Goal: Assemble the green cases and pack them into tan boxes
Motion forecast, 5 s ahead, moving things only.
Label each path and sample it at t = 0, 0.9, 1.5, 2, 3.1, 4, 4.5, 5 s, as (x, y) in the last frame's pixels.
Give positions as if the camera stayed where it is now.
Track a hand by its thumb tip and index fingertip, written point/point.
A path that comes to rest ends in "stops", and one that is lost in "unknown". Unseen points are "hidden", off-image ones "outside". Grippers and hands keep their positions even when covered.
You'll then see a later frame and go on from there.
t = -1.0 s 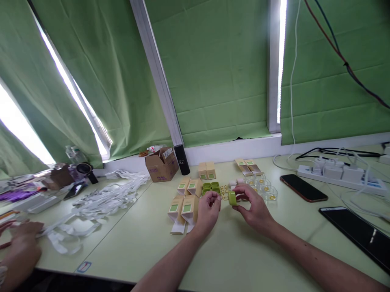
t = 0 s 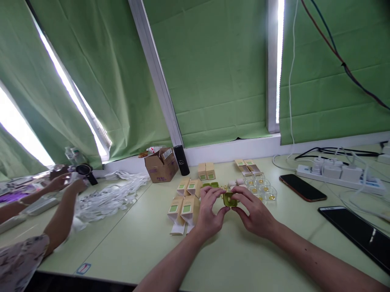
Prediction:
green case shell: (230, 200) (228, 199) (227, 199) (227, 197) (231, 203) (216, 178) (215, 183) (221, 188)
left hand: (227, 206)/(226, 193) (226, 206)/(225, 193) (226, 205)/(225, 193) (225, 201)/(222, 193) (228, 210)/(233, 198) (217, 182)/(212, 171) (216, 186)/(211, 177) (221, 190)/(219, 182)
right hand: (236, 206)/(230, 200) (237, 205)/(227, 200) (237, 205)/(227, 201) (236, 207)/(230, 191) (233, 204)/(228, 193) (240, 198)/(236, 196) (238, 190)/(233, 188) (241, 189)/(237, 186)

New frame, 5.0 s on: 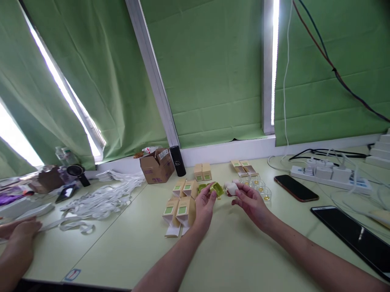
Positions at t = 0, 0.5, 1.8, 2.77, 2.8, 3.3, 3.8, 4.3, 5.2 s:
green case shell: (217, 189) (221, 191) (225, 196) (227, 195) (226, 195) (224, 194) stops
white rounded insert: (232, 189) (232, 192) (231, 196) (231, 195) (231, 195) (229, 196) (228, 198) (228, 197) hidden
left hand: (216, 191)/(215, 183) (218, 191)/(217, 185) (226, 198)/(224, 192) (228, 203)/(225, 187) (228, 203)/(225, 187) (229, 197)/(226, 188) (230, 196)/(230, 191) (231, 200)/(226, 187) (230, 198)/(228, 189)
right hand: (236, 191)/(233, 187) (234, 193)/(231, 184) (231, 193)/(228, 189) (231, 193)/(231, 194) (231, 193)/(231, 194) (233, 202)/(226, 192) (233, 203)/(224, 195) stops

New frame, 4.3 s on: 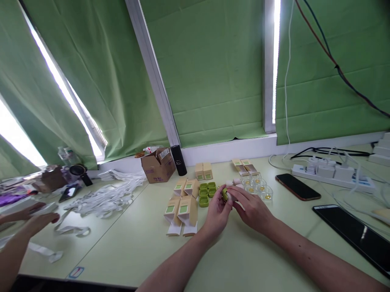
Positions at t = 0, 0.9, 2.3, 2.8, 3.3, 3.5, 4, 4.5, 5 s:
green case shell: (224, 195) (225, 195) (228, 193) (223, 189) (216, 186) stops
white rounded insert: (230, 195) hidden hidden (229, 191) (222, 188) stops
clear plastic cover: hidden hidden hidden hidden (252, 193) (252, 193) (229, 211) (228, 209) (227, 196)
left hand: (232, 199)/(227, 186) (231, 197)/(230, 188) (227, 200)/(226, 188) (222, 189)/(225, 199) (214, 186)/(221, 195) (214, 186)/(220, 195) stops
right hand: (235, 200)/(225, 191) (234, 201)/(224, 192) (237, 189)/(233, 196) (242, 183)/(238, 192) (259, 194)/(256, 195) (261, 193)/(258, 196) (237, 218)/(228, 208) (233, 217)/(226, 203) (229, 201)/(228, 193)

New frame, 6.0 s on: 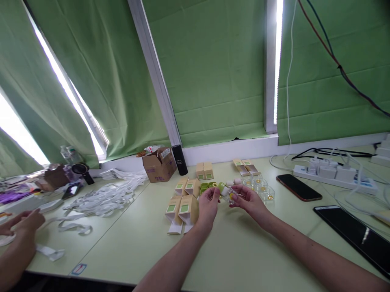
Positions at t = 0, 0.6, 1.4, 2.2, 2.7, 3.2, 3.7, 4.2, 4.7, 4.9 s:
green case shell: (221, 188) (225, 190) (227, 192) (228, 190) (228, 190) (233, 187) (229, 191) (228, 195) (231, 203) (230, 205)
clear plastic cover: (232, 195) (232, 196) (231, 194) (230, 193) (229, 193) (236, 190) (231, 194) (230, 196) (231, 208) (230, 210)
left hand: (219, 187)/(220, 194) (223, 189)/(222, 195) (216, 187)/(219, 188) (228, 193)/(223, 186) (228, 194)/(223, 188) (221, 188)/(220, 188) (229, 194)/(223, 186) (231, 204)/(225, 189) (233, 212)/(230, 199) (234, 213)/(231, 202)
right hand: (232, 195)/(231, 190) (232, 196)/(231, 190) (234, 194)/(232, 189) (234, 195)/(231, 183) (233, 196)/(230, 184) (241, 189)/(237, 184) (235, 194)/(236, 183) (237, 201)/(237, 183) (241, 194)/(241, 183) (242, 194)/(241, 183)

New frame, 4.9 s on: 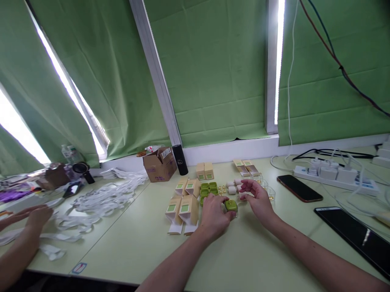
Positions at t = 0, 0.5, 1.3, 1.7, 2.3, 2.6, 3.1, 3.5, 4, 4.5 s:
tan box with green label: (241, 166) (241, 166) (241, 166) (236, 164) (213, 179) (216, 178) (237, 200) (235, 198) (238, 200) (234, 184)
left hand: (234, 214)/(231, 202) (231, 207)/(229, 197) (221, 195)/(224, 195) (216, 191)/(220, 191) (209, 183)/(215, 184) (214, 186)/(213, 179) (227, 205)/(228, 191) (226, 202)/(227, 193) (226, 203)/(227, 190) (230, 199)/(220, 183)
right hand: (243, 194)/(242, 183) (256, 170)/(250, 172) (238, 167)/(244, 176) (239, 163)/(237, 167) (236, 215)/(225, 209) (242, 209)/(235, 200) (244, 201)/(237, 184) (250, 201)/(240, 196) (248, 203)/(241, 190) (241, 199)/(243, 178)

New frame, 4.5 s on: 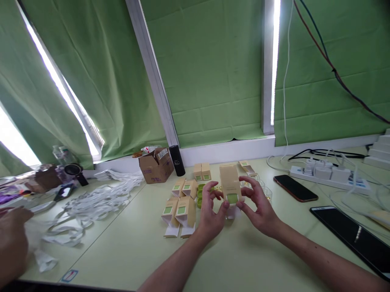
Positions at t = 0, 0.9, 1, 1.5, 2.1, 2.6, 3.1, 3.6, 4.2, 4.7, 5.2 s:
left hand: (227, 200)/(217, 184) (226, 201)/(223, 191) (225, 200)/(223, 190) (225, 197)/(223, 190) (227, 200)/(225, 191) (239, 214)/(226, 185) (227, 201)/(222, 188) (227, 201)/(220, 189) (227, 201)/(220, 190) stops
right hand: (238, 201)/(240, 180) (242, 197)/(232, 185) (240, 198)/(232, 186) (237, 199)/(231, 187) (236, 196)/(232, 188) (238, 194)/(235, 185) (239, 198)/(232, 189) (237, 202)/(231, 190) stops

